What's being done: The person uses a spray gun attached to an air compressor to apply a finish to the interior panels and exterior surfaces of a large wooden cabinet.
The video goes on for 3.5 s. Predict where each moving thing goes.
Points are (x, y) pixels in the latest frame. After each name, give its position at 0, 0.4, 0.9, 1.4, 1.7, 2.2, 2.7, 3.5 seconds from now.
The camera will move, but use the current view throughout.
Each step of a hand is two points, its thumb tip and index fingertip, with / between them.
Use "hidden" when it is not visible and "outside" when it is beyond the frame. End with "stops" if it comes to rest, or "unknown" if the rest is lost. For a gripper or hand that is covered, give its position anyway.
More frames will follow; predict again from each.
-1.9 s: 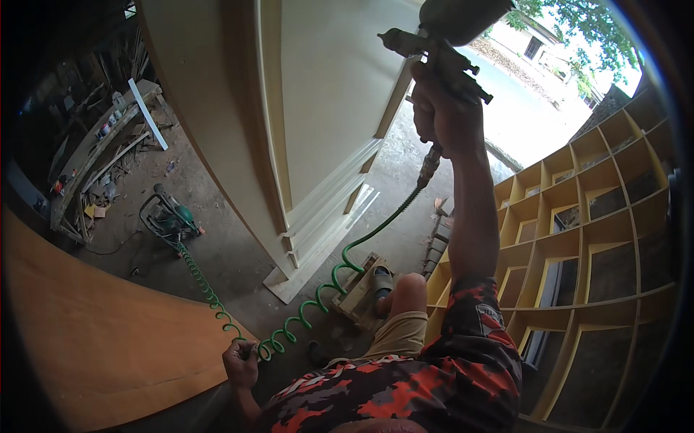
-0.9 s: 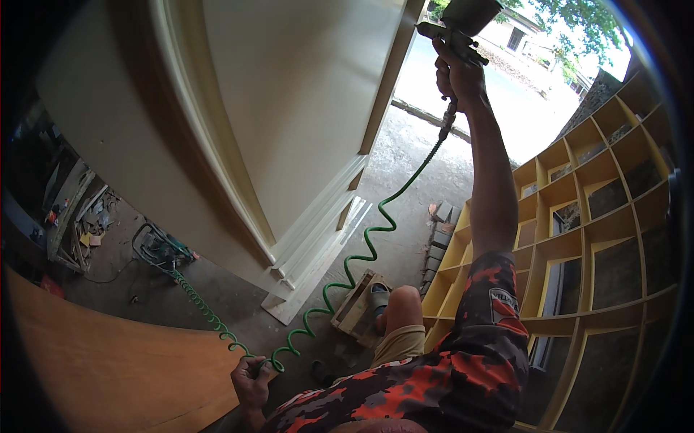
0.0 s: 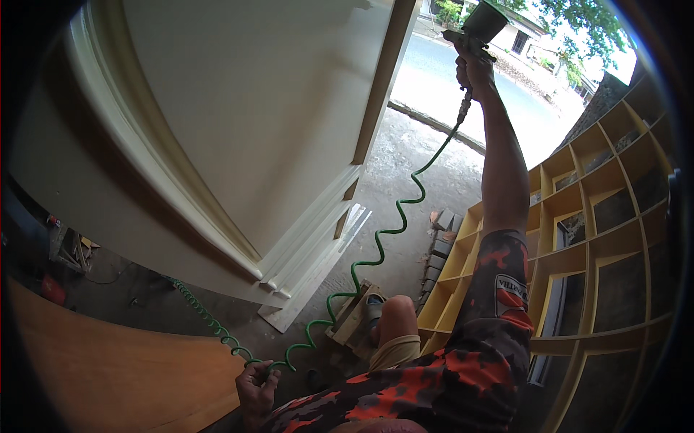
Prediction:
metal spray gun with paint cup: (473, 41) (469, 46) (454, 49) (421, 65) (374, 92) (205, 240) (144, 337) (340, 146)
green coiled air hose: (312, 329) (312, 335) (295, 365) (276, 392) (267, 404) (262, 408) (261, 410) (269, 385)
left hand: (276, 374)/(272, 366) (277, 380)/(273, 371) (266, 399)/(262, 392) (253, 415)/(249, 409) (246, 420)/(242, 415) (237, 419)/(234, 416) (231, 415)/(230, 412) (237, 401)/(236, 397)
right hand: (456, 44)/(466, 61) (452, 46)/(458, 62) (435, 56)/(444, 77) (395, 83)/(404, 107) (339, 118)/(353, 149) (187, 277)/(192, 272) (155, 384)/(163, 369) (307, 190)/(300, 187)

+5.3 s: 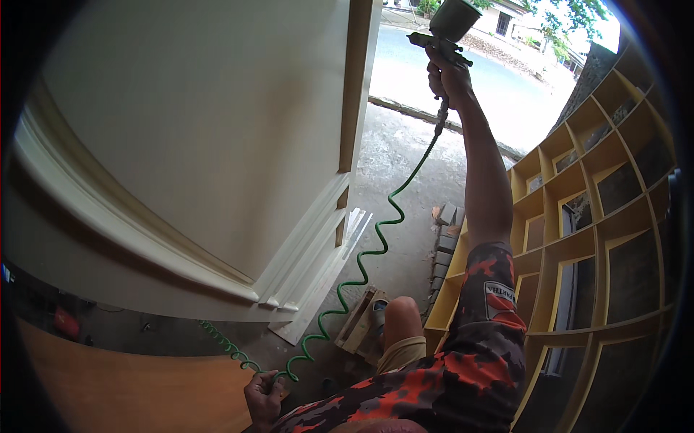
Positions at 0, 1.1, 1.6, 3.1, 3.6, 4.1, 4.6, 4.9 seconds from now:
metal spray gun with paint cup: (445, 45) (419, 61) (377, 106) (161, 378) (219, 300) (337, 162) (384, 89) (403, 75)
green coiled air hose: (321, 323) (310, 355) (293, 391) (277, 428) (281, 417) (295, 401) (304, 375) (317, 359)
left hand: (282, 379)/(277, 374) (277, 401)/(271, 395) (265, 421)/(262, 416) (251, 430)/(249, 426) (252, 427)/(251, 423) (261, 419)/(260, 415) (268, 405)/(265, 402) (277, 399)/(274, 394)
right hand: (427, 50)/(438, 70) (398, 71)/(407, 96) (351, 123)/(366, 156) (170, 409)/(175, 398) (211, 334)/(219, 329) (322, 196)/(339, 218) (372, 113)/(386, 132) (389, 91)/(403, 113)

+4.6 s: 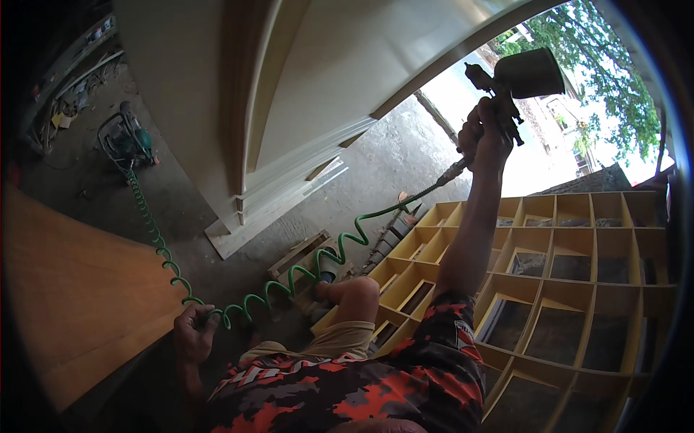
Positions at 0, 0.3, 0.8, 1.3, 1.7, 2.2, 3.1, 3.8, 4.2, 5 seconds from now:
metal spray gun with paint cup: (502, 93) (506, 91) (516, 92) (519, 88) (513, 88) (505, 94) (449, 126) (280, 221) (213, 237) (425, 128)
green coiled air hose: (267, 292) (285, 279) (303, 254) (319, 239) (312, 247) (285, 278) (227, 326) (203, 340) (198, 340) (219, 320)
left hand: (217, 317)/(213, 312) (230, 313)/(225, 306) (238, 305)/(234, 292) (252, 299)/(249, 284) (252, 305)/(247, 291) (234, 328)/(229, 314) (194, 348)/(191, 337) (176, 333)/(177, 331) (170, 336)/(170, 335) (192, 329)/(192, 327)
right hand: (482, 99)/(482, 118) (489, 92)/(487, 112) (501, 87)/(499, 104) (507, 81)/(504, 96) (500, 81)/(497, 96) (487, 90)/(484, 111) (408, 127)/(405, 157) (230, 261)/(239, 216) (187, 296)/(185, 251) (388, 139)/(377, 149)

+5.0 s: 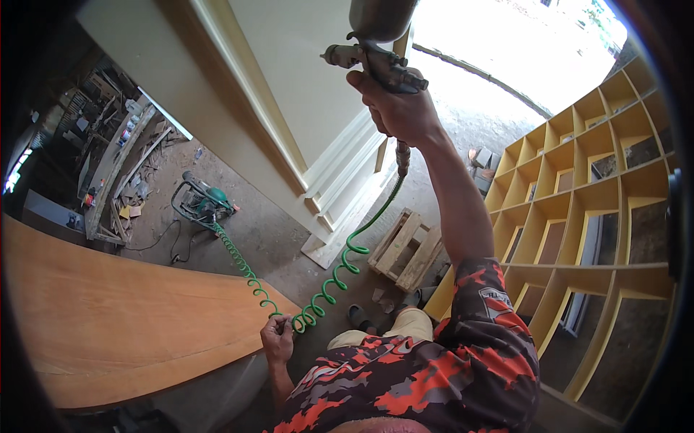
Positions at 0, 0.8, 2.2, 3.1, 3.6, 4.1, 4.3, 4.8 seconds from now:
metal spray gun with paint cup: (374, 56) (441, 10) (465, 8) (414, 40) (354, 105) (274, 174) (261, 194) (356, 100)
green coiled air hose: (314, 305) (345, 249) (371, 232) (340, 284) (329, 306) (328, 314) (330, 318) (330, 303)
left hand: (289, 319)/(290, 318) (312, 284)/(309, 280) (335, 282)/(332, 277) (313, 303)/(312, 300) (306, 309)/(305, 309) stops
right hand: (350, 78)/(354, 91) (427, 19)/(435, 33) (452, 11)/(460, 27) (397, 57)/(402, 69) (342, 136)/(353, 137) (301, 210)/(307, 199) (300, 229)/(294, 213) (350, 129)/(354, 127)

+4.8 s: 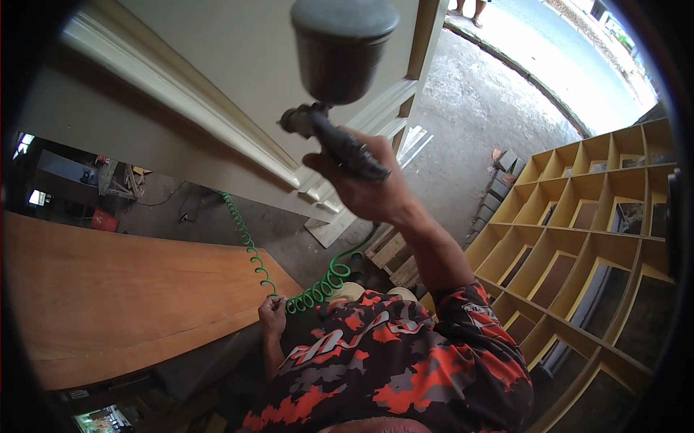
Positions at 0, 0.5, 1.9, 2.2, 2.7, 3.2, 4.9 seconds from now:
metal spray gun with paint cup: (323, 121) (433, 44) outside (494, 2) (444, 21) (382, 56) (354, 122)
green coiled air hose: (310, 297) (320, 278) (359, 240) (360, 242) (342, 260) (328, 280) (317, 297)
left hand: (284, 298)/(284, 299) (289, 294)/(289, 293) (307, 291)/(305, 287) (310, 289)/(308, 287) (303, 293)/(301, 290) (296, 300)/(295, 298) (289, 303)/(289, 303)
right hand: (309, 161)/(318, 154) (406, 63)/(413, 79) outside/(496, 11) (477, 5)/(485, 19) (431, 35)/(439, 50) (370, 78)/(376, 94) (337, 157)/(347, 154)

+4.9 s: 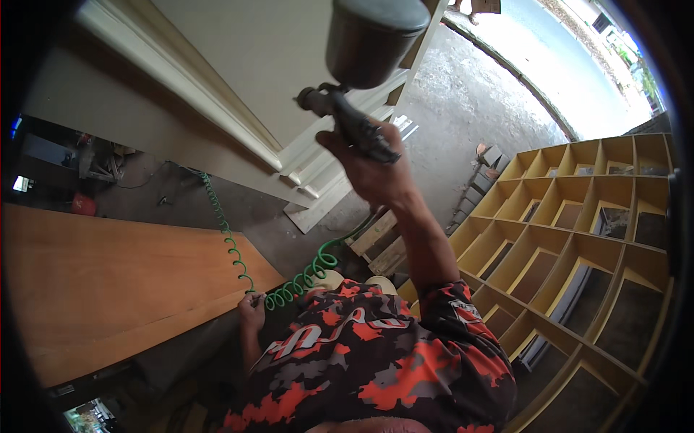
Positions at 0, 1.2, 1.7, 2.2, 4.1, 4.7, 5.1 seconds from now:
metal spray gun with paint cup: (340, 103) (506, 19) (512, 5) (509, 10) (258, 192) (257, 194) (342, 125)
green coiled air hose: (291, 289) (319, 245) (332, 233) (340, 233) (290, 304) (291, 304) (293, 291)
left hand: (262, 296)/(262, 296) (273, 288)/(271, 284) (277, 287)/(275, 282) (282, 287)/(280, 281) (267, 301)/(264, 298) (265, 302)/(263, 301) (265, 294)/(264, 294)
right hand: (318, 141)/(330, 138) (487, 17)/(496, 42) (494, 4)/(502, 23) (493, 9)/(496, 21) (253, 225)/(264, 220) (259, 231)/(274, 221) (321, 155)/(326, 147)

